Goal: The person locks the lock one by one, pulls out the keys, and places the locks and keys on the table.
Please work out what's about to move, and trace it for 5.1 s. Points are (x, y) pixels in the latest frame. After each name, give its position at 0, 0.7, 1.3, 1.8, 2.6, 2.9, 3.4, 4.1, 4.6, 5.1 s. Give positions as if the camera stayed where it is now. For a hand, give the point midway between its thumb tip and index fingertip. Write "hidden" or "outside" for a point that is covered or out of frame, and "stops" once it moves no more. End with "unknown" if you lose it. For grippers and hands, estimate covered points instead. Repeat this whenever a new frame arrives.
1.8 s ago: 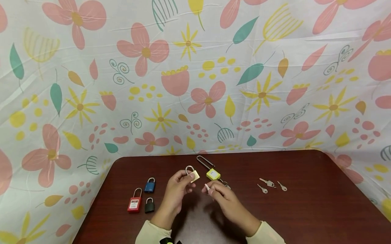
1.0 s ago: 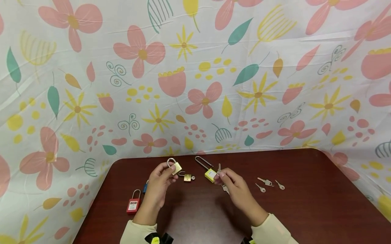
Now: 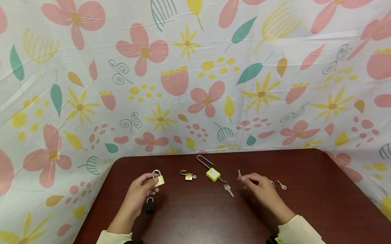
larger brass padlock: (159, 180) (171, 208) (174, 214) stops
small silver key: (240, 176) (241, 183) (241, 184) stops
left hand: (164, 178) (177, 206) (179, 212) stops
right hand: (247, 179) (250, 186) (251, 187) (252, 187) (252, 187) (250, 185) (233, 179) (207, 184) (197, 179) (195, 177)

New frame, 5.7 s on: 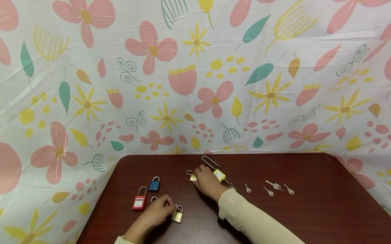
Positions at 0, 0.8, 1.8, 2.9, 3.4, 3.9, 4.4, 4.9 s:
smaller brass padlock: (192, 176) (197, 174) (206, 176) (207, 181) stops
left hand: (181, 207) (185, 181) (203, 172) (204, 180) (205, 180) (206, 181) (206, 180) (213, 183)
right hand: (200, 178) (205, 177) (216, 177) (214, 182) stops

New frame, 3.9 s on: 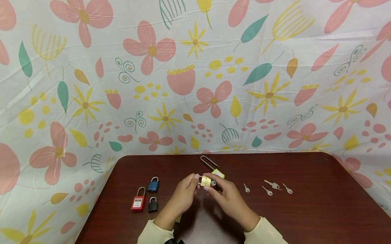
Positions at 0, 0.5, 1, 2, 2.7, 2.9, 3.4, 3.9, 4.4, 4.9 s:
smaller brass padlock: (205, 181) (205, 181) (204, 179) (201, 178) (200, 179) (200, 178) (199, 177) (196, 176) (195, 175) (184, 169)
small round-headed silver key: (213, 183) (213, 183) (212, 185) (208, 183) (208, 183) (208, 183) (207, 182) (205, 182) (208, 179) (221, 172)
left hand: (205, 181) (205, 180) (212, 183) (209, 179) (210, 179) (209, 179) (208, 178) (204, 175) (203, 175) (192, 168)
right hand: (211, 182) (210, 182) (211, 182) (215, 182) (215, 183) (214, 183) (214, 182) (212, 182) (215, 180) (229, 171)

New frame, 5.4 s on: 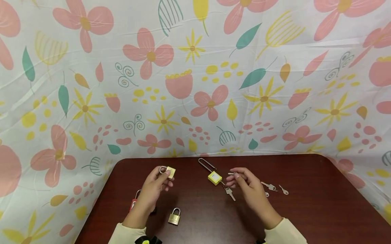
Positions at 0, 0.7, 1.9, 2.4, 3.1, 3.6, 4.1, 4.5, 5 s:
smaller brass padlock: (169, 171) (151, 182) (153, 232) stops
small round-headed silver key: (232, 174) (246, 182) (253, 204) stops
left hand: (176, 172) (158, 182) (159, 233) (159, 232) (158, 229) stops
right hand: (239, 173) (255, 182) (261, 201) (260, 202) (259, 201) (248, 187) (228, 179) (221, 178) (220, 178)

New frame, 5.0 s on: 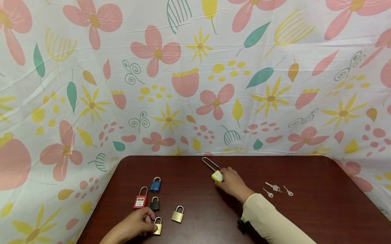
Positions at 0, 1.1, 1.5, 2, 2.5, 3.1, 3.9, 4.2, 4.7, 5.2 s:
yellow long-shackle padlock: (217, 176) (216, 176) (217, 177) (216, 179) (216, 180) (214, 181) (211, 184) stops
left hand: (162, 224) (168, 198) (177, 189) (192, 179) (195, 165) (193, 170) (191, 168) (192, 168) (195, 169) (202, 172)
right hand: (224, 177) (225, 177) (226, 177) (226, 179) (226, 179) (224, 180) (218, 184) stops

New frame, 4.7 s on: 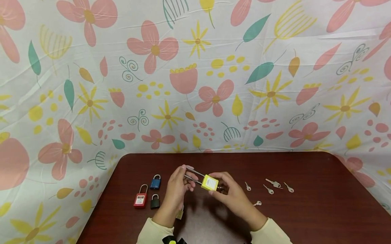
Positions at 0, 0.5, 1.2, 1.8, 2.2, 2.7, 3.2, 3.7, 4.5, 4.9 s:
yellow long-shackle padlock: (208, 182) (210, 181) (207, 179) (204, 177) (204, 178) (204, 179) (203, 179) (201, 178) (196, 174) (192, 171)
silver keys on a ring: (222, 190) (223, 188) (221, 188) (218, 187) (218, 189) (218, 185) (216, 185) (214, 185) (214, 185) (218, 180)
left hand: (194, 167) (201, 169) (200, 169) (196, 167) (197, 167) (197, 167) (196, 167) (194, 166) (188, 163) (183, 161)
right hand: (216, 184) (217, 182) (219, 178) (221, 185) (220, 187) (218, 187) (217, 188) (217, 187) (219, 184) (225, 179)

